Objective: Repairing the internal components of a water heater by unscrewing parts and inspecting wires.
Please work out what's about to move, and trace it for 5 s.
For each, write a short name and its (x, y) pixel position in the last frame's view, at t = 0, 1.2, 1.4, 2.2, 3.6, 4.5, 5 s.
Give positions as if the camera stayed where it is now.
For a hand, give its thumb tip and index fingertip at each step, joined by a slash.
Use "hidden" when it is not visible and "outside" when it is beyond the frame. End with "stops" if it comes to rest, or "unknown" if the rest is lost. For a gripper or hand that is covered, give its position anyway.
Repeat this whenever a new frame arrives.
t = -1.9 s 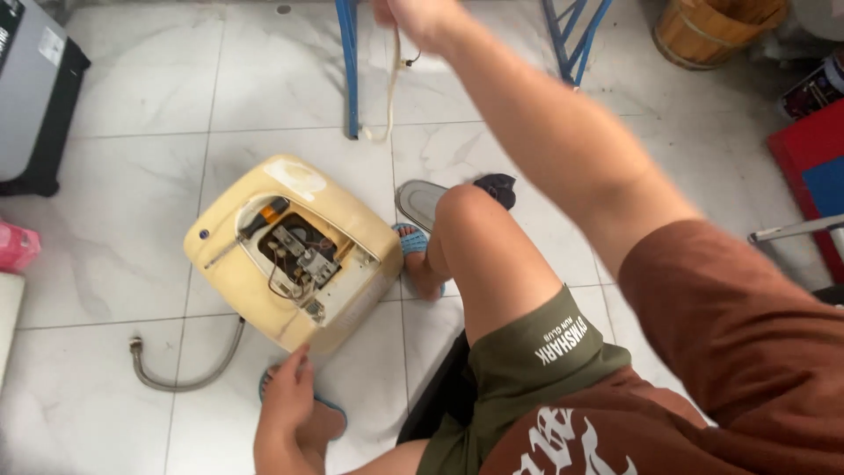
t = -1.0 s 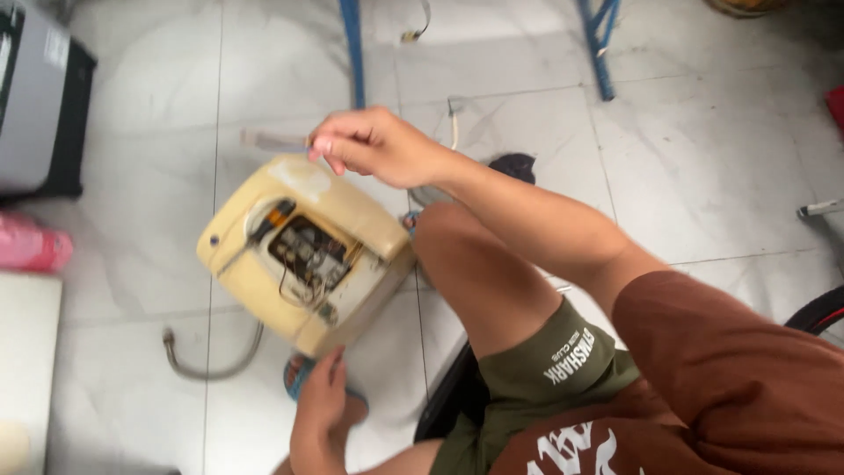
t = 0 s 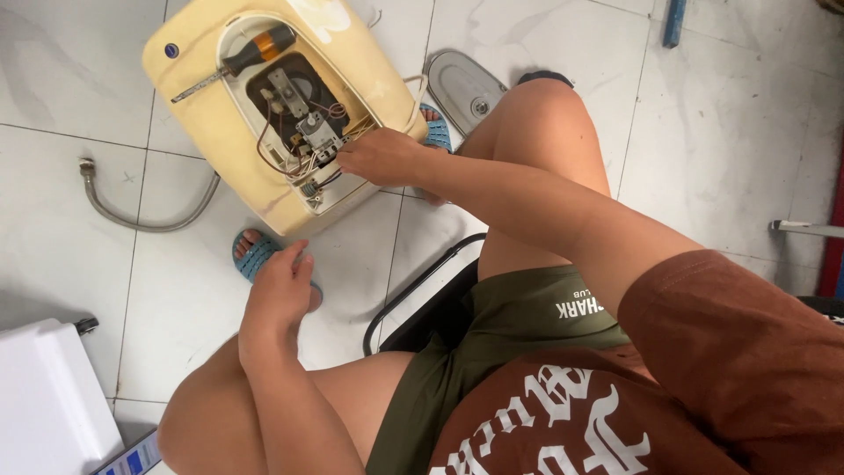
white power cord: (417, 106) (407, 114) (406, 113) (402, 128) (372, 116) (365, 124) (391, 107)
left hand: (304, 257)/(302, 244) (369, 194)/(372, 181) (360, 191)/(360, 177) (375, 183)/(371, 174) (324, 174)/(330, 167) (334, 159)/(353, 150) (331, 236)/(324, 235)
right hand: (343, 169)/(354, 166) (312, 184)/(324, 188) (309, 183)/(326, 189) (315, 181)/(312, 182) (414, 68)/(426, 72) (378, 106)/(411, 92) (354, 155)/(359, 159)

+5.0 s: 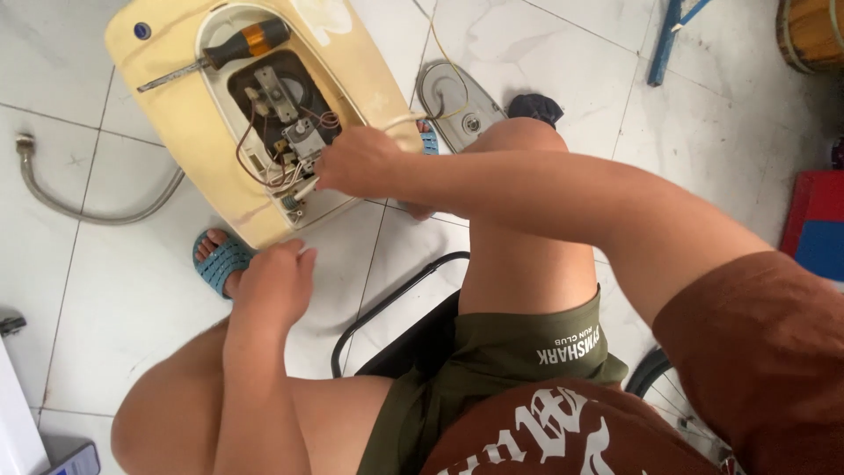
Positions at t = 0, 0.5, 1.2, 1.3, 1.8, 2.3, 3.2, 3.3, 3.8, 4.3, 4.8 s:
cream-yellow water heater: (261, 106) (261, 106) (260, 116) (254, 114) (278, 91) (280, 96) (278, 104) (278, 102) (280, 99) (281, 107) (279, 106)
white power cord: (389, 125) (391, 152) (335, 180) (337, 184) (390, 152) (396, 148) (402, 144) (395, 148) (405, 146) (405, 140) (395, 147)
left hand: (311, 255)/(302, 250) (315, 207)/(300, 201) (195, 188)/(208, 198) (188, 181)/(206, 189) (263, 132)/(224, 157) (308, 123)/(238, 140) stops
right hand: (344, 172)/(350, 176) (326, 186)/(327, 185) (338, 174)/(350, 179) (340, 169)/(347, 177) (392, 125)/(390, 134) (373, 136)/(382, 148) (385, 144)/(398, 149) (375, 146)/(404, 140) (400, 133)/(401, 144) (394, 133)/(396, 141) (370, 142)/(370, 151)

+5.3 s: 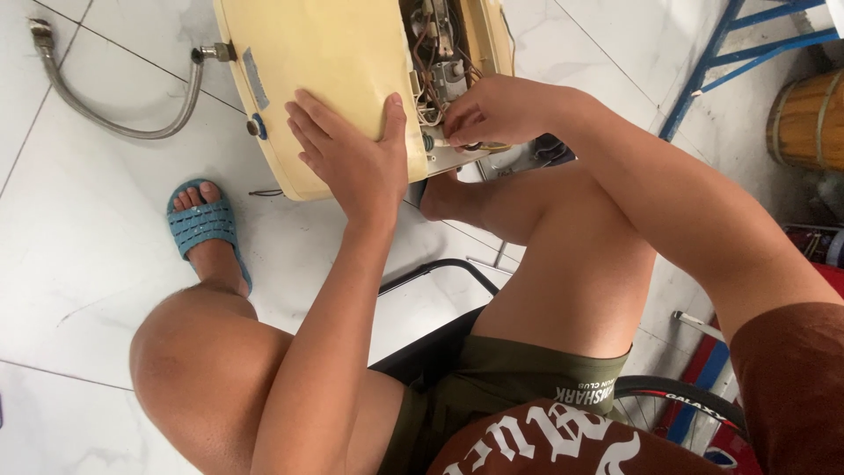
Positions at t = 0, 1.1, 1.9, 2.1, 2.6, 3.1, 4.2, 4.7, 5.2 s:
cream-yellow water heater: (359, 77) (360, 69) (375, 67) (373, 67) (385, 81) (377, 73) (366, 56) (309, 55) (330, 70)
white power cord: (442, 142) (410, 151) (458, 127) (464, 128) (278, 187) (278, 187) (224, 181) (225, 191) (364, 179)
left hand: (393, 98)/(298, 94) (364, 110)/(278, 107) (383, 115)/(336, 83) (388, 115)/(340, 84) (401, 109)/(357, 75) (274, 195)/(301, 212) (263, 196)/(248, 190) (244, 194)/(251, 194) (195, 148)/(188, 152)
right hand: (452, 140)/(453, 149) (433, 147)/(428, 151) (470, 135)/(461, 134) (483, 124)/(505, 144) (403, 204)/(393, 113) (396, 182)/(377, 99) (363, 167)/(321, 127) (269, 201)/(240, 172) (378, 168)/(370, 171)

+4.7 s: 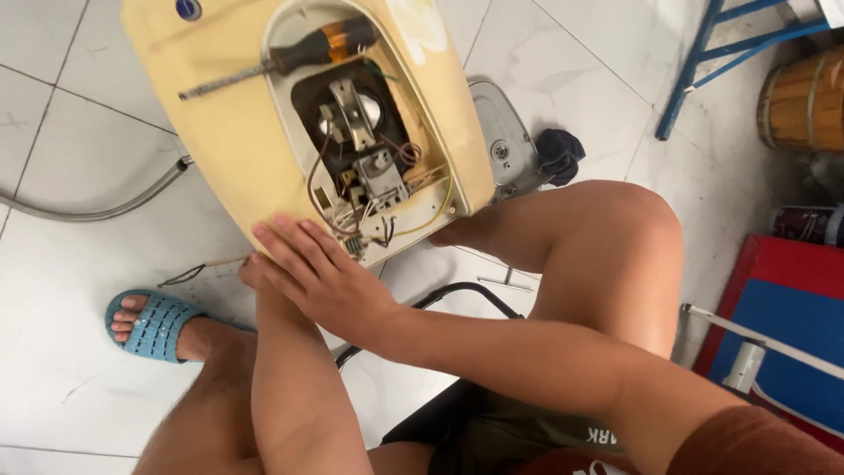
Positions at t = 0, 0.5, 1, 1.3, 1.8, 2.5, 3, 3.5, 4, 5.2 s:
cream-yellow water heater: (314, 116) (361, 149) stops
white power cord: (231, 261) (388, 249) (385, 244) (378, 237) (388, 234) (383, 232) (385, 229) (384, 230) (382, 229) (392, 233)
left hand: (246, 249)/(254, 249) (195, 219)/(185, 220) (414, 296)/(378, 249) (419, 281)/(381, 252) (414, 287)/(385, 259) (431, 298)/(395, 265) (438, 295)/(409, 263) (438, 298)/(409, 268) (433, 305)/(407, 275) (434, 304)/(408, 275)
right hand: (284, 275)/(251, 249) (403, 236)/(393, 239) (426, 229)/(434, 226) (435, 225)/(446, 232) (443, 216)/(464, 225) (432, 224)/(450, 229) (438, 218)/(455, 221) (439, 219)/(450, 221) (429, 234)/(424, 232) (435, 277)/(412, 225)

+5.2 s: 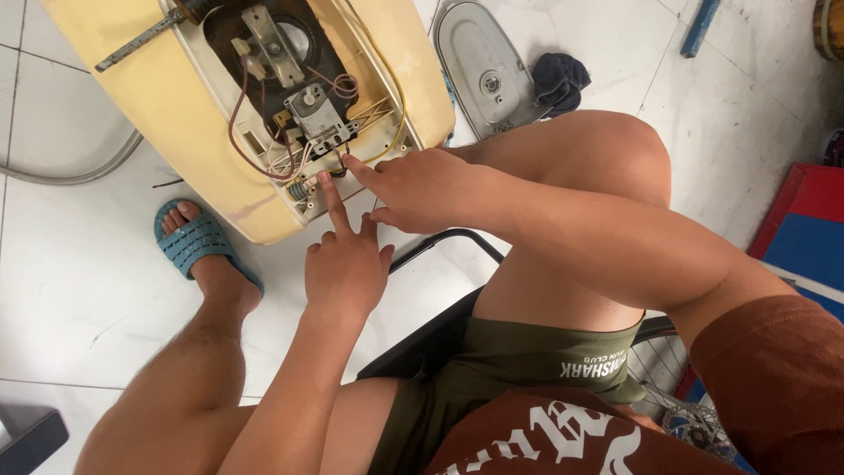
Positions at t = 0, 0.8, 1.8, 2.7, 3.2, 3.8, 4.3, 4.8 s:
left hand: (388, 247)/(366, 219) (388, 247)/(367, 221) (388, 248)/(366, 221) (386, 249)/(363, 223) (385, 246)/(364, 218) (380, 238)/(361, 189) (379, 235)/(352, 183) (381, 236)/(354, 189)

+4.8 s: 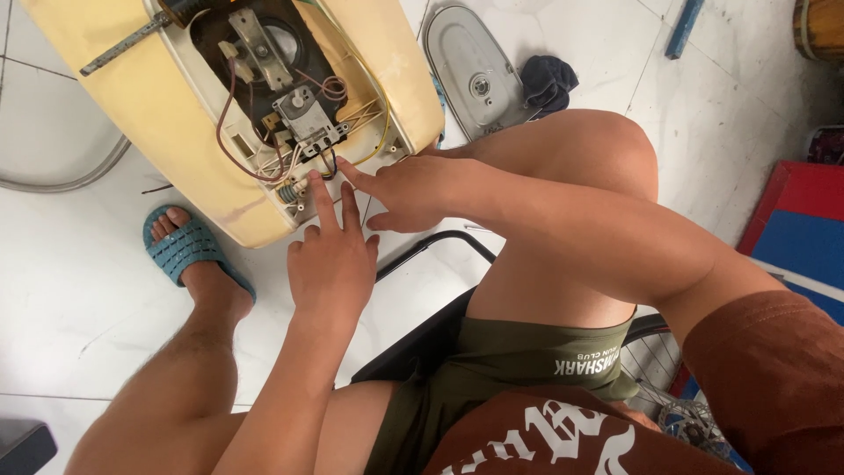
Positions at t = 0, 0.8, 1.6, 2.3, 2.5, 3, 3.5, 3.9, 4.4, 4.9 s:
left hand: (371, 238)/(344, 192) (371, 240)/(345, 197) (368, 240)/(343, 199) (366, 234)/(338, 198) (363, 227)/(333, 197) (360, 225)/(333, 198) (347, 227)/(323, 198) (351, 227)/(326, 204) (355, 229)/(328, 208) (355, 233)/(329, 209)
right hand: (376, 224)/(350, 168) (367, 221)/(342, 155) (364, 211)/(357, 175) (344, 162)/(344, 175) (334, 167)/(341, 181) (339, 158)/(340, 168) (337, 159)/(348, 171) (332, 170)/(340, 179) (332, 168)/(342, 180) (331, 170)/(341, 186)

